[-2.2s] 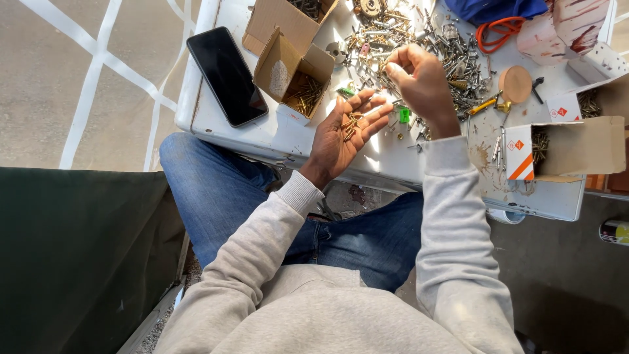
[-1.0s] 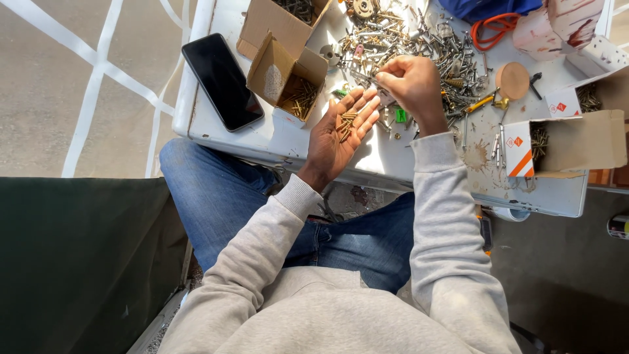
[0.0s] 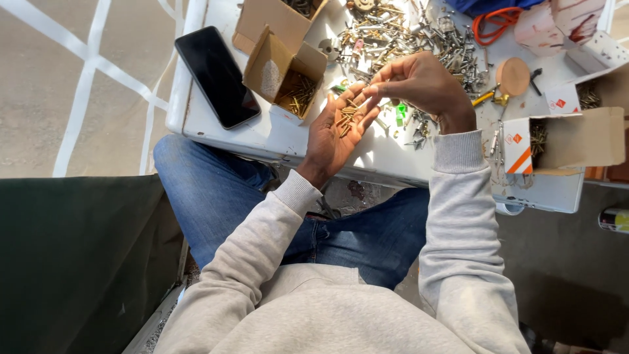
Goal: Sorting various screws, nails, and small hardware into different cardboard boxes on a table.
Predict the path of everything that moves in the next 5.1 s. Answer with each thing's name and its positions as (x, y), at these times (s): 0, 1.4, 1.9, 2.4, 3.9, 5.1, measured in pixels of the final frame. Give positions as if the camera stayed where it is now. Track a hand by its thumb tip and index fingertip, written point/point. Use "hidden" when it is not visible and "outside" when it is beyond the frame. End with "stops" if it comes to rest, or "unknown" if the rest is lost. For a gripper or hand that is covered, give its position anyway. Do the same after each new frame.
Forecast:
left hand: (329, 93)/(362, 84) (330, 95)/(355, 102) (331, 94)/(355, 102) (328, 92)/(364, 82) (336, 94)/(367, 87) (340, 96)/(365, 92)
right hand: (373, 91)/(378, 93) (368, 59)/(365, 56) (366, 74)/(365, 69) (376, 83)/(382, 87) (348, 41)/(350, 38) (378, 43)/(374, 30)

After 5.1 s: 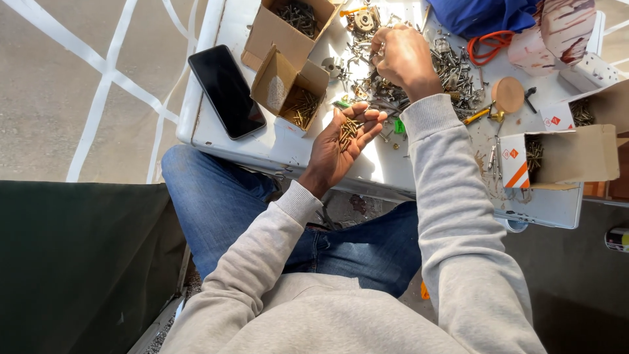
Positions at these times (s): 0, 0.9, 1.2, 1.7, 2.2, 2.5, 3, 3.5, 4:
right hand: (377, 63)/(374, 51) (388, 71)/(392, 70) (386, 68)/(391, 70) (380, 63)/(385, 69) (386, 78)/(383, 86) (375, 57)/(378, 65) (364, 61)/(366, 57) (371, 77)/(376, 79) (383, 88)/(378, 74)

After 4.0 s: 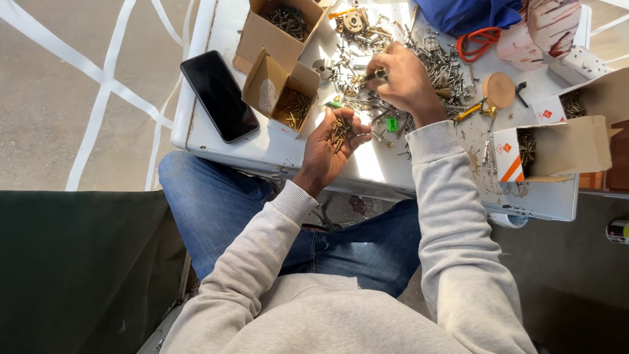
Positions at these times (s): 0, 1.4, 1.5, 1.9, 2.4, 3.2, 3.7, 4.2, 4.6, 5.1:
left hand: (327, 109)/(351, 115) (327, 107)/(352, 114) (327, 107)/(351, 114) (326, 107)/(353, 110) (325, 104)/(354, 99) stops
right hand: (375, 87)/(369, 73) (385, 76)/(375, 81) (383, 76)/(376, 80) (383, 74)/(387, 78) (380, 88)/(381, 93) (371, 94)/(374, 92) (368, 67)/(372, 65) (369, 75)/(374, 80) (362, 79)/(355, 73) (357, 83)/(361, 80)

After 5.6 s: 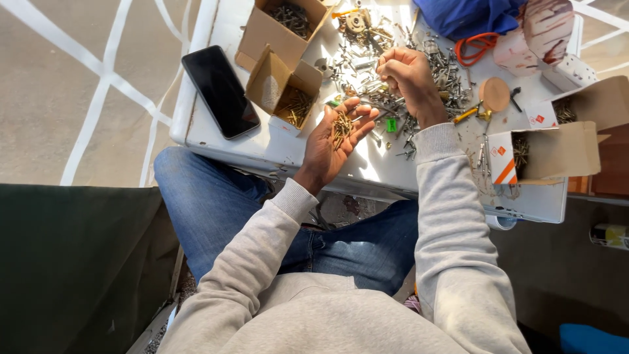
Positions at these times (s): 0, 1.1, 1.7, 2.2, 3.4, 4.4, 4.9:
handful of brass screws: (342, 128) (341, 143) (310, 85) hidden hidden hidden hidden
left hand: (329, 103)/(359, 101) (338, 120)/(352, 124) (311, 47)/(319, 69) (329, 59)/(337, 71) (386, 128)/(389, 112) (387, 138)/(392, 135) (238, 91)/(193, 57)
right hand: (382, 70)/(384, 72) (384, 143)/(383, 153) (386, 142)/(386, 155) (381, 140)/(384, 153) (394, 142)/(395, 159) (407, 158)/(397, 169) (400, 156)/(390, 166)

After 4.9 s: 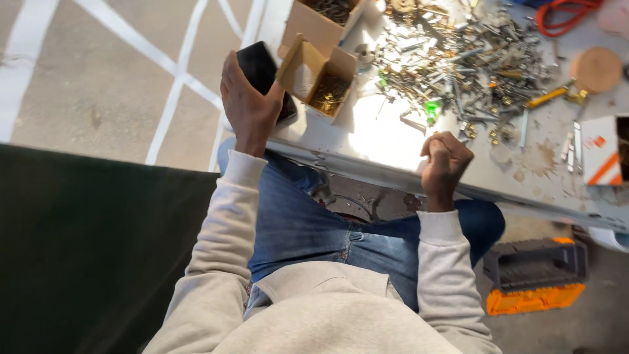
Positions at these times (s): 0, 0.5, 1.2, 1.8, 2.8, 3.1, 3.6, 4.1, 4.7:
black smartphone: (263, 81) (267, 63) (262, 84) stops
left hand: (272, 83)/(232, 55) (276, 82)/(256, 40) (301, 126)/(297, 119) (341, 144)/(340, 153) (420, 131)/(423, 132) (421, 129)/(422, 131) (426, 125)/(431, 123) (423, 118)/(428, 116) (433, 130)/(426, 127)
right hand: (433, 145)/(423, 156) (435, 143)/(422, 156) (424, 144)/(416, 155) (423, 143)/(415, 152) (511, 124)/(523, 127) (484, 92)/(491, 88) (471, 119)/(473, 112) (462, 121)/(464, 117) (516, 117)/(529, 113)

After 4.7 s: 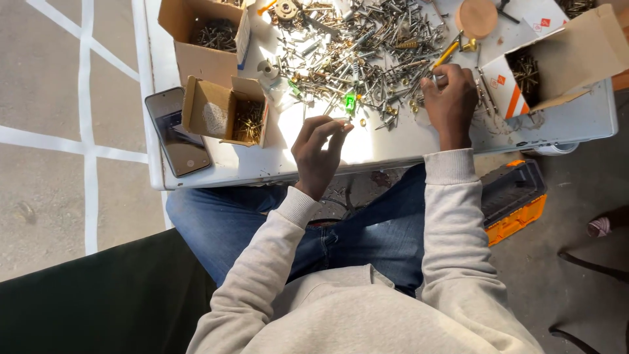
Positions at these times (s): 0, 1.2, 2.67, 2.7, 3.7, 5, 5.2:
yellow utility knife: (445, 55) (425, 74) stops
left hand: (350, 125)/(342, 126) (350, 126)/(334, 132) stops
right hand: (425, 82)/(434, 74) (407, 41)/(397, 40) (403, 30)/(404, 32) (402, 34)/(403, 35) (381, 29)/(386, 32) (379, 30)/(381, 32) (386, 23)/(393, 24)

